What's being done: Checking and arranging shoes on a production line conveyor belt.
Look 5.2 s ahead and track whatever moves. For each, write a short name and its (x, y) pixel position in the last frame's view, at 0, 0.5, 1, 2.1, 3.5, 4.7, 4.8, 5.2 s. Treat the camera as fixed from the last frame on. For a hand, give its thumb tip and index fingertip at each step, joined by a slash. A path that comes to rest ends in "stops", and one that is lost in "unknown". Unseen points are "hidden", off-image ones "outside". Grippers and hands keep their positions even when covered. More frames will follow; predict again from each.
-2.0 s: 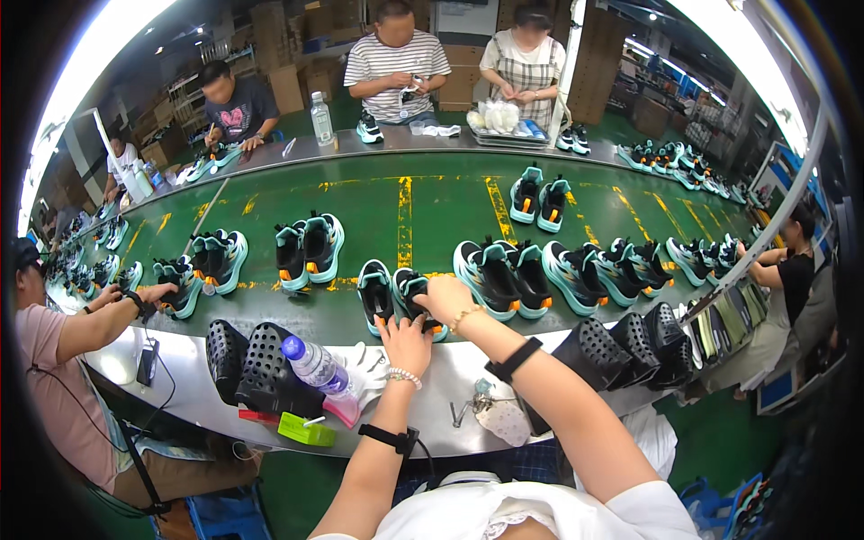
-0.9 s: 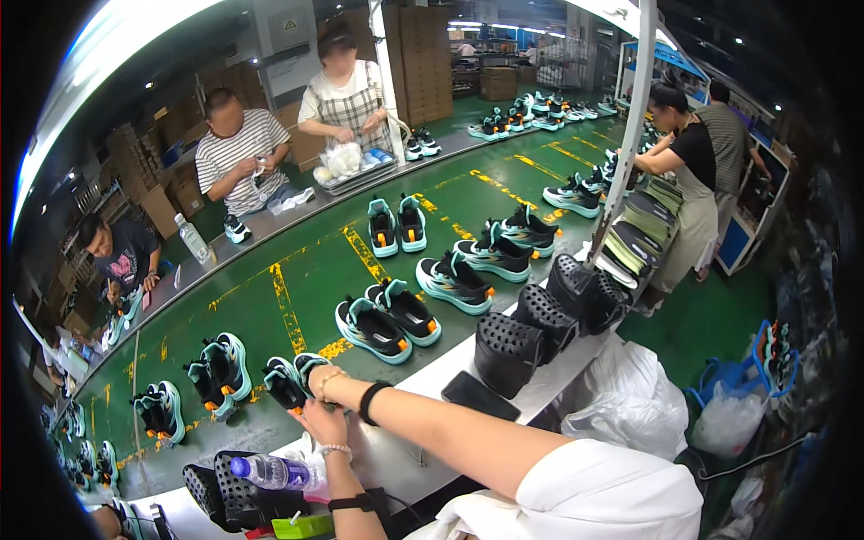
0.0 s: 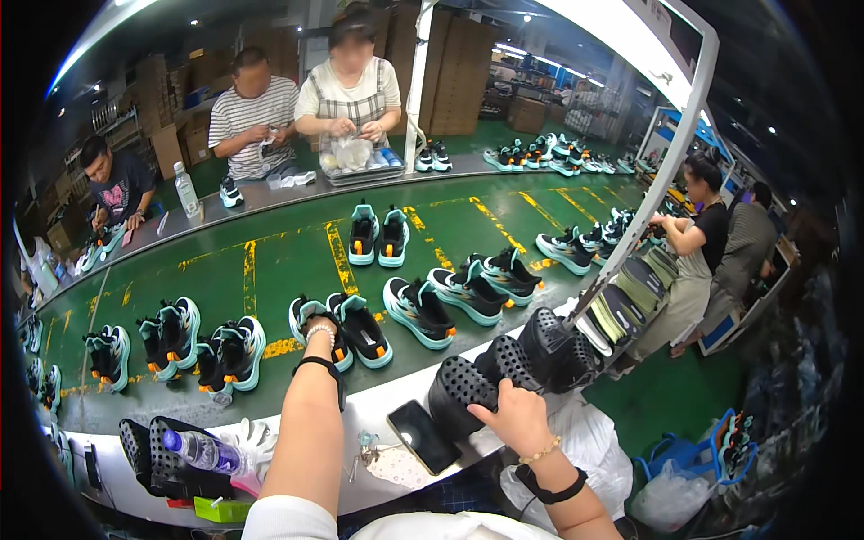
black and mint sneaker: (319, 332) (343, 333) (309, 352) (322, 341) (309, 348) (297, 349) (297, 347) (290, 340)
black and mint sneaker: (362, 331) (362, 331) (362, 331) (362, 331) (362, 331) (339, 321) (337, 320) (327, 322)
black perforated shoe form: (468, 385) (461, 316) (366, 326) (356, 320) hidden hidden hidden hidden
black perforated shoe form: hidden hidden hidden hidden (566, 339) (344, 316) (340, 314) hidden
left hand: (324, 316)/(315, 315) (372, 356)/(366, 356) (325, 363)/(319, 351) (343, 365)/(336, 353) (304, 334)/(287, 308) (343, 366)/(344, 348) (350, 366)/(344, 348) (348, 356)/(339, 350)
right hand: (472, 408)/(505, 401) (450, 357)/(484, 341) (360, 351)/(392, 343) (333, 333)/(344, 330) (567, 361)/(582, 342) (342, 322)/(345, 317) (337, 325)/(340, 319) (443, 421)/(429, 406)

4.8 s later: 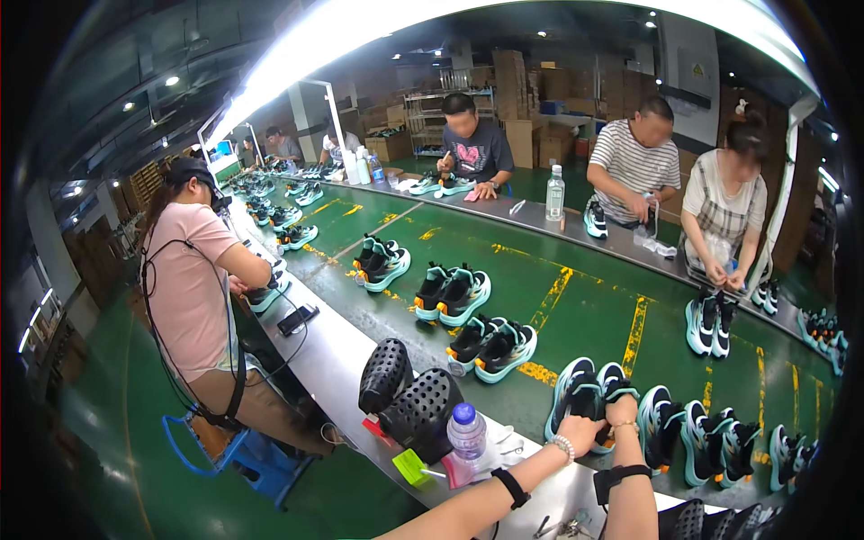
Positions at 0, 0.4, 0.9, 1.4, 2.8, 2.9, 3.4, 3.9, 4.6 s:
black and mint sneaker: (572, 400) (575, 393) (755, 293) (738, 363) (722, 330) stops
black and mint sneaker: (614, 400) (615, 399) (784, 305) (752, 386) (739, 336) stops
black and mint sneaker: (659, 428) (659, 428) (659, 428) (659, 428) (643, 452) (634, 446) (638, 444) (634, 445) (644, 439)
black and mint sneaker: (701, 443) (701, 443) (701, 443) (701, 443) (701, 443) (701, 443) (701, 443) (701, 443) (667, 449)
left hand: (592, 442)/(600, 426) (601, 436)/(599, 426) (767, 345)/(766, 331) (727, 389)/(736, 382) (653, 416)/(636, 417) (643, 412)/(626, 413) (644, 425)/(629, 427) (634, 438)/(644, 413) (647, 470)/(651, 458)
right hand: (609, 401)/(613, 398) outside/(647, 532) unknown

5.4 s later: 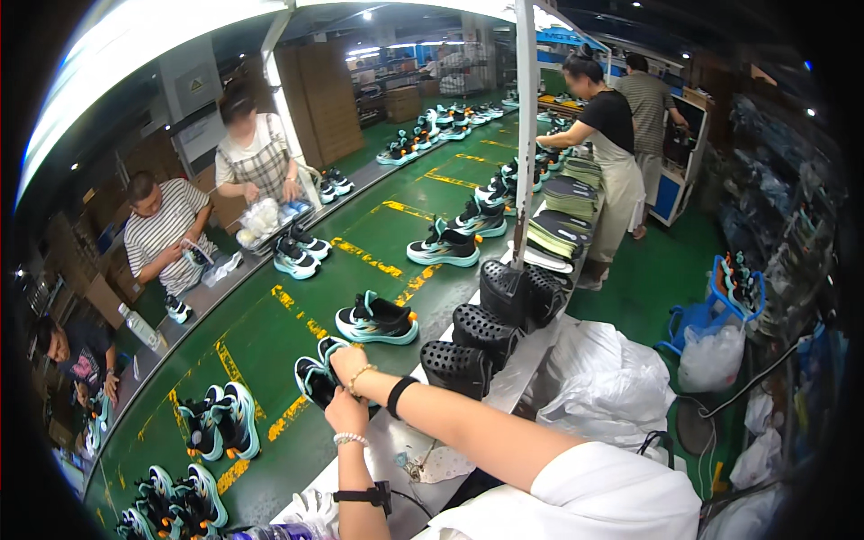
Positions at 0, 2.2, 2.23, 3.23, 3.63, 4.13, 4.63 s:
black and mint sneaker: (317, 383) (341, 244) stops
black and mint sneaker: (346, 367) (364, 233) stops
black and mint sneaker: (377, 321) (373, 328) (369, 332) (394, 300) (363, 346) (347, 361) (381, 388)
black and mint sneaker: (444, 247) (444, 247) (444, 247) (428, 280) (391, 329) stops
black perforated shoe form: hidden (448, 373) (448, 373) (448, 373) (459, 361) (457, 363) (451, 335)
left hand: (363, 397)/(352, 395) (400, 315)/(372, 305) (396, 320)/(372, 309) (432, 302)/(414, 299) (384, 348)/(368, 339) (356, 348)/(350, 341) (381, 379)/(377, 373)
right hand: (338, 362)/(339, 363) (649, 321)/(639, 326) (649, 323)/(639, 328) (622, 317)/(616, 323) (489, 349)/(499, 330) (483, 370)/(505, 352) (478, 348)/(508, 333)

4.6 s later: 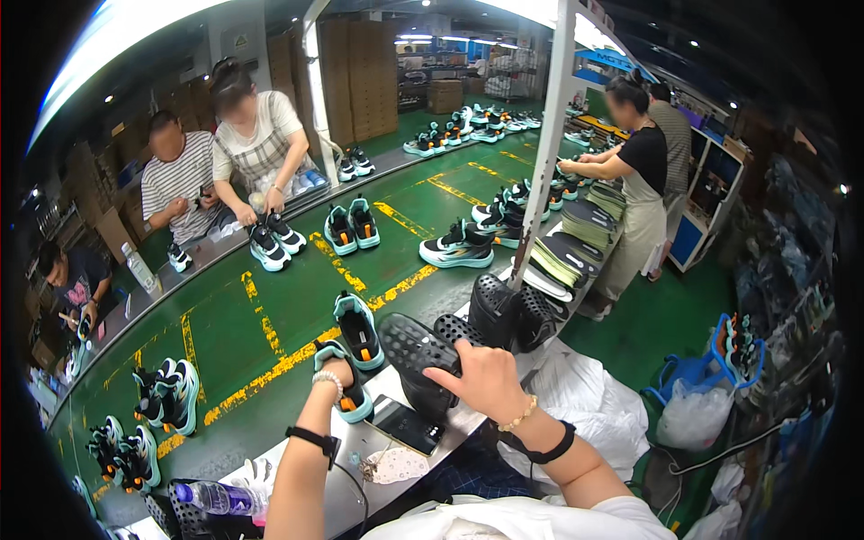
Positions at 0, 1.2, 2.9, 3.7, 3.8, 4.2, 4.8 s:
black and mint sneaker: (343, 382) hidden hidden (270, 387) (270, 387) (270, 387) (269, 395)
black and mint sneaker: (358, 331) (358, 331) hidden (313, 350) (313, 351) (317, 348) (306, 346)
black perforated shoe form: hidden (431, 370) (435, 343) (323, 369) (317, 354) hidden hidden
left hand: (344, 373)/(342, 367) (277, 357)/(266, 347) (267, 392)/(253, 362) (321, 389)/(311, 388) (325, 382)/(318, 386) (330, 385)/(321, 385) (327, 395)/(315, 385)
right hand: (426, 373)/(465, 364) (295, 374)/(299, 360) (457, 359)/(470, 331) (334, 385)/(350, 364) (317, 374)/(330, 361) (316, 353)/(320, 350) (303, 366)/(312, 357)

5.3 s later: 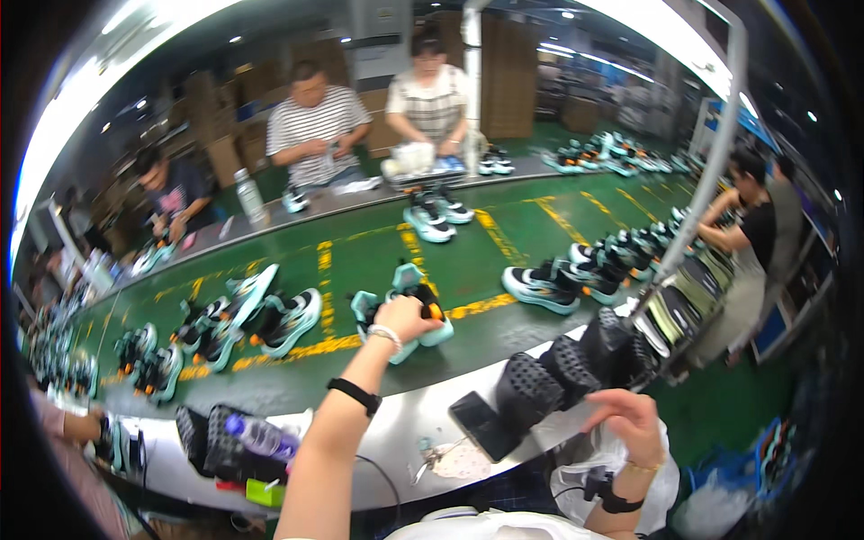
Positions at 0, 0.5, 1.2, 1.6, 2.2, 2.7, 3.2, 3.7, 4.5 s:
black and mint sneaker: (379, 324) (508, 180) (495, 223) stops
black and mint sneaker: (423, 305) (540, 182) (524, 219) stops
black and mint sneaker: (541, 288) (541, 288) (544, 291) (561, 291) (476, 308) (451, 321) (436, 329) (440, 338) (444, 333)
black and mint sneaker: (590, 274) (590, 274) (590, 274) (596, 286) (508, 304) (478, 317) stops
black perforated shoe form: (531, 382) (531, 382) (531, 382) (531, 382) (531, 382) (540, 382) (536, 336) (440, 323) hidden
left hand: (442, 327)/(416, 319) (557, 204)/(542, 194) (585, 286)/(590, 260) (591, 302)/(603, 280) (513, 330)/(497, 310) (470, 349)/(455, 333) (453, 350)/(438, 344) (433, 315)/(426, 326) (439, 314)/(428, 319)
right hand: (603, 424)/(591, 402) (724, 467)/(717, 466) (709, 461)/(703, 460) (711, 497)/(705, 496) (695, 419)/(689, 415) (556, 403)/(578, 390) (536, 360)/(569, 358) (435, 333)/(453, 333) (439, 325)/(443, 330)

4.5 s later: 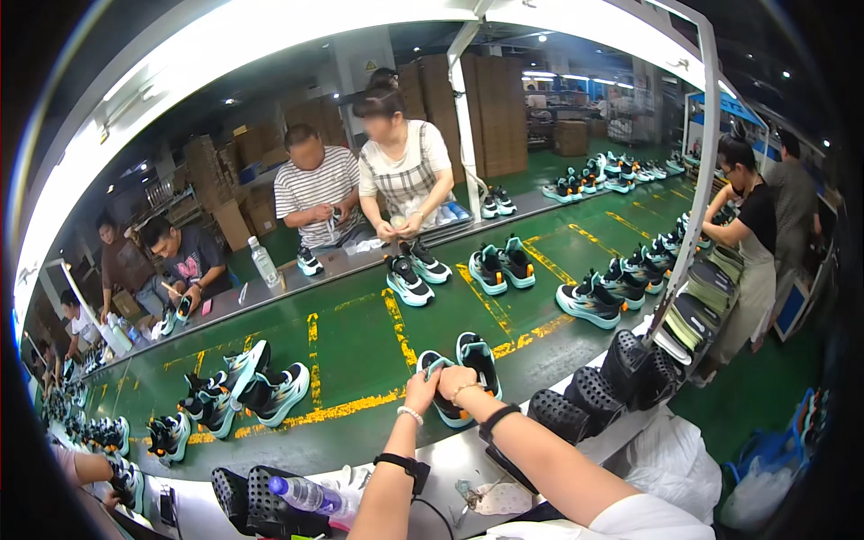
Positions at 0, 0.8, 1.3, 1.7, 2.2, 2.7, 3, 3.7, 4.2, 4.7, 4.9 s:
black and mint sneaker: (443, 387) (441, 385) (441, 385) (437, 389) (429, 390) (429, 390) (429, 390) (429, 390) (429, 386) (429, 396) (428, 352)
black and mint sneaker: (479, 366) (479, 366) (479, 366) (479, 366) (470, 369) (480, 374) (478, 370) (467, 377) (469, 375) (464, 383) (453, 358)
black perforated shoe form: hidden (630, 354) (630, 354) (625, 361) (494, 378) (482, 367) (476, 362) hidden hidden hidden hidden
left hand: (434, 370)/(425, 376) (439, 386)/(426, 362) (443, 380)/(428, 363) (440, 367)/(425, 357) (490, 396)/(477, 395) (490, 400)/(482, 389) (487, 399)/(479, 388) (483, 399)/(471, 399) (485, 410)/(468, 402) (487, 404)/(463, 399) (473, 359)/(463, 365)
right hand: (435, 381)/(441, 384) (620, 389)/(624, 374) (610, 407)/(627, 378) (633, 388)/(641, 367) (511, 392)/(529, 375) (485, 374)/(504, 369) (475, 375)/(487, 361) (467, 372)/(470, 371) (466, 376)/(469, 373) (586, 441)/(574, 434) (649, 423)/(637, 419)

